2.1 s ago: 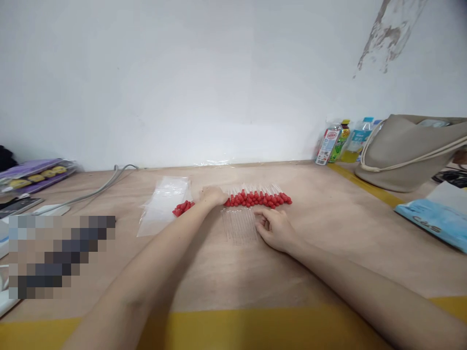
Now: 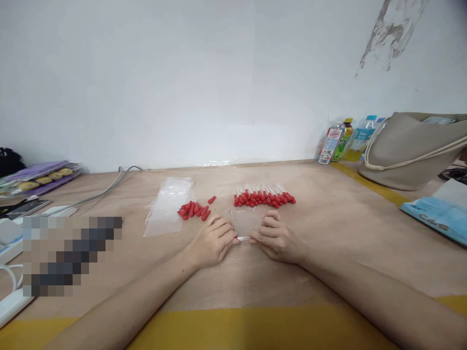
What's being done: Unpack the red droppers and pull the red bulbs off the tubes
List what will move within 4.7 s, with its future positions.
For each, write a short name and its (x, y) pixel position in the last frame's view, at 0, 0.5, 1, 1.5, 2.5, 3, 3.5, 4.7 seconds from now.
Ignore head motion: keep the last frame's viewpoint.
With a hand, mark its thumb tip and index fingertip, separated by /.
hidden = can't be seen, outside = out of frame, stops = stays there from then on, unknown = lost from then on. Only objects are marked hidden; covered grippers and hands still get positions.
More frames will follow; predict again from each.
red dropper bulb: (235, 238) (198, 199) (198, 209) hidden hidden hidden hidden hidden
clear dropper tube: (247, 238) (266, 205) (268, 219) hidden hidden hidden hidden hidden
red dropper bulb: (212, 200) (212, 200) (212, 200) (213, 198) (233, 227) (239, 232) (235, 234) (205, 210)
clear dropper tube: (220, 192) (220, 192) (220, 192) (221, 190) (247, 228) (245, 233) (246, 235) (264, 220)
left hand: (237, 240)/(236, 241) (196, 202)/(203, 196) (206, 206)/(202, 209) (218, 199)/(211, 199) (234, 230)/(233, 229) (239, 236)/(243, 232) (236, 237)/(239, 236) (210, 208)/(208, 211)
right hand: (254, 240)/(249, 239) (275, 210)/(270, 208) (275, 215)/(269, 213) (267, 219)/(264, 216) (251, 230)/(246, 224) (248, 237)/(242, 233) (252, 237)/(246, 237) (270, 217)/(265, 215)

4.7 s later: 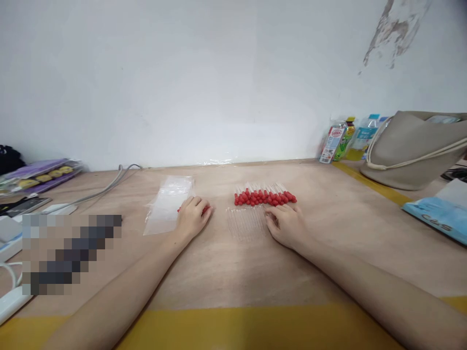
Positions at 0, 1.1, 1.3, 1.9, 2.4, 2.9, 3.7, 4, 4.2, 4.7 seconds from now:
red dropper bulb: hidden (237, 198) (237, 197) (224, 189) (227, 220) (237, 227) (239, 235) (238, 236) (237, 236) (208, 202)
clear dropper tube: hidden hidden hidden hidden (248, 216) (248, 227) (247, 236) (246, 236) (246, 236) (267, 214)
left hand: (210, 207)/(208, 209) (232, 199)/(226, 203) (243, 198)/(233, 201) (226, 193)/(222, 198) (222, 222)/(221, 223) (238, 232)/(240, 222) (239, 238)/(243, 240) (238, 239)/(240, 240) (237, 239)/(242, 238) (207, 207)/(213, 201)
right hand: (270, 216)/(265, 214) (264, 214)/(264, 212) (269, 208)/(268, 212) (265, 216)/(266, 222) (265, 212)/(264, 196) (250, 229)/(248, 228) (253, 238)/(248, 236) (254, 238)/(247, 232) (255, 238)/(247, 233) (268, 214)/(263, 209)

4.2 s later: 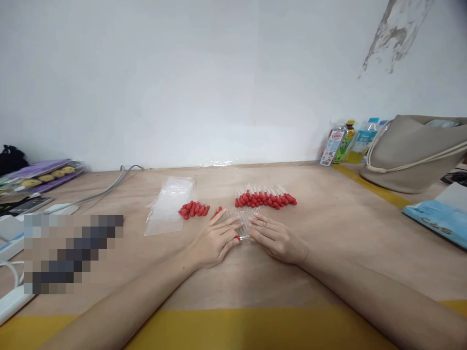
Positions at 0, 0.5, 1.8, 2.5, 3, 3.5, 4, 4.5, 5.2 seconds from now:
red dropper bulb: (238, 237) (209, 203) (209, 208) hidden hidden hidden hidden hidden hidden
clear dropper tube: (247, 237) (267, 216) (265, 223) hidden hidden hidden hidden hidden hidden
red dropper bulb: hidden hidden hidden (237, 202) (241, 200) (231, 207) (235, 228) (241, 230) (240, 232)
clear dropper tube: hidden hidden hidden hidden hidden (243, 193) (251, 227) (247, 231) (248, 232)
left hand: (238, 240)/(242, 239) (208, 208)/(214, 202) (217, 210)/(211, 206) (234, 196)/(231, 201) (253, 194)/(241, 201) (233, 206)/(227, 210) (235, 231)/(230, 230) (243, 230)/(248, 225) (240, 234)/(244, 233)
right hand: (256, 240)/(248, 235) (269, 216)/(263, 211) (271, 221)/(265, 219) (272, 217)/(266, 214) (270, 217)/(266, 213) (271, 211)/(271, 196) (252, 231)/(245, 220) (251, 231)/(243, 225) (262, 233)/(249, 231)

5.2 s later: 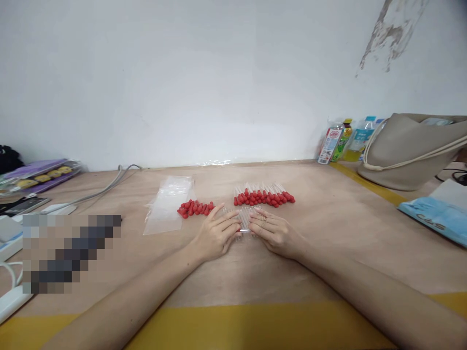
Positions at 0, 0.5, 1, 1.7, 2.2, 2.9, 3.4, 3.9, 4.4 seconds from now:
red dropper bulb: (239, 230) (174, 197) (176, 206) hidden hidden hidden hidden hidden hidden
clear dropper tube: (247, 230) (272, 203) (270, 216) hidden hidden hidden hidden hidden hidden
red dropper bulb: hidden hidden hidden (240, 196) (230, 193) (235, 224) (241, 232) (220, 225) (177, 198)
clear dropper tube: hidden hidden hidden hidden (237, 179) (248, 226) (246, 232) (263, 213) (273, 208)
left hand: (238, 233)/(242, 232) (182, 194)/(182, 193) (177, 193)/(177, 198) (248, 200)/(241, 198) (231, 195)/(227, 192) (232, 229)/(237, 219) (241, 235)/(244, 233) (222, 225)/(226, 223) (183, 199)/(179, 193)
right hand: (260, 231)/(248, 229) (279, 209)/(274, 205) (276, 215)/(272, 215) (272, 213)/(267, 214) (273, 211)/(270, 211) (252, 228)/(250, 229) (251, 233)/(247, 235) (269, 217)/(263, 217) (281, 213)/(275, 206)

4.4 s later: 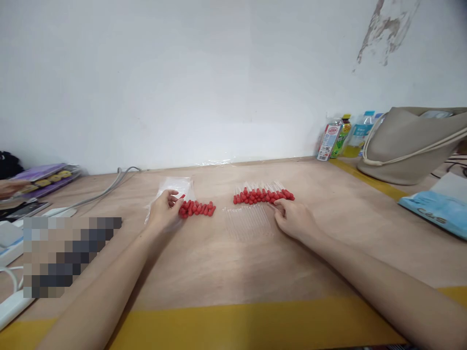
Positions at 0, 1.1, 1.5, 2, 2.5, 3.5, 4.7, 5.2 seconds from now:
red dropper bulb: hidden (239, 197) (241, 194) (226, 212) (235, 221) (238, 233) (179, 201) hidden
clear dropper tube: hidden hidden hidden (245, 202) (251, 219) (246, 234) (265, 213) hidden
left hand: (182, 200)/(179, 194) (250, 201)/(243, 194) (243, 194)/(240, 191) (222, 217)/(221, 211) (228, 226)/(232, 219) (238, 236)/(236, 238) (184, 196)/(182, 194) (245, 188)/(238, 193)
right hand: (281, 211)/(274, 205) (274, 216)/(266, 215) (271, 214)/(267, 212) (268, 205)/(265, 197) (254, 226)/(247, 218) (253, 236)/(247, 233) (271, 214)/(264, 209) (271, 211)/(272, 215)

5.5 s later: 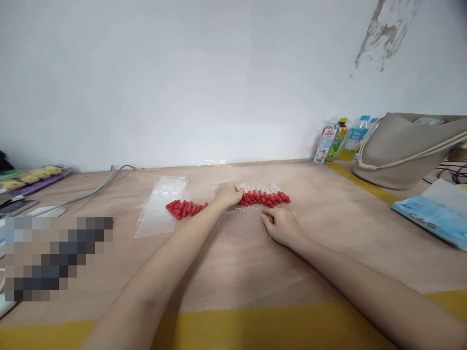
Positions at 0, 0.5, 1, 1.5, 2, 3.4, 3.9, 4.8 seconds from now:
red dropper bulb: (240, 197) (225, 215) (226, 228) (233, 233) (234, 239) (168, 197) (171, 203) hidden
clear dropper tube: hidden (243, 205) (242, 227) (239, 233) (240, 240) (271, 211) (266, 220) hidden
left hand: (243, 190)/(238, 197) (222, 219)/(218, 220) (221, 230)/(219, 230) (233, 236)/(235, 232) (233, 241)/(233, 241) (173, 196)/(176, 189) (181, 193)/(180, 191) (233, 194)/(228, 199)
right hand: (265, 215)/(268, 224) (266, 206)/(264, 202) (248, 230)/(244, 223) (241, 236)/(236, 230) (244, 242)/(238, 239) (276, 212)/(274, 217) (267, 216)/(267, 215) (267, 217)/(264, 217)

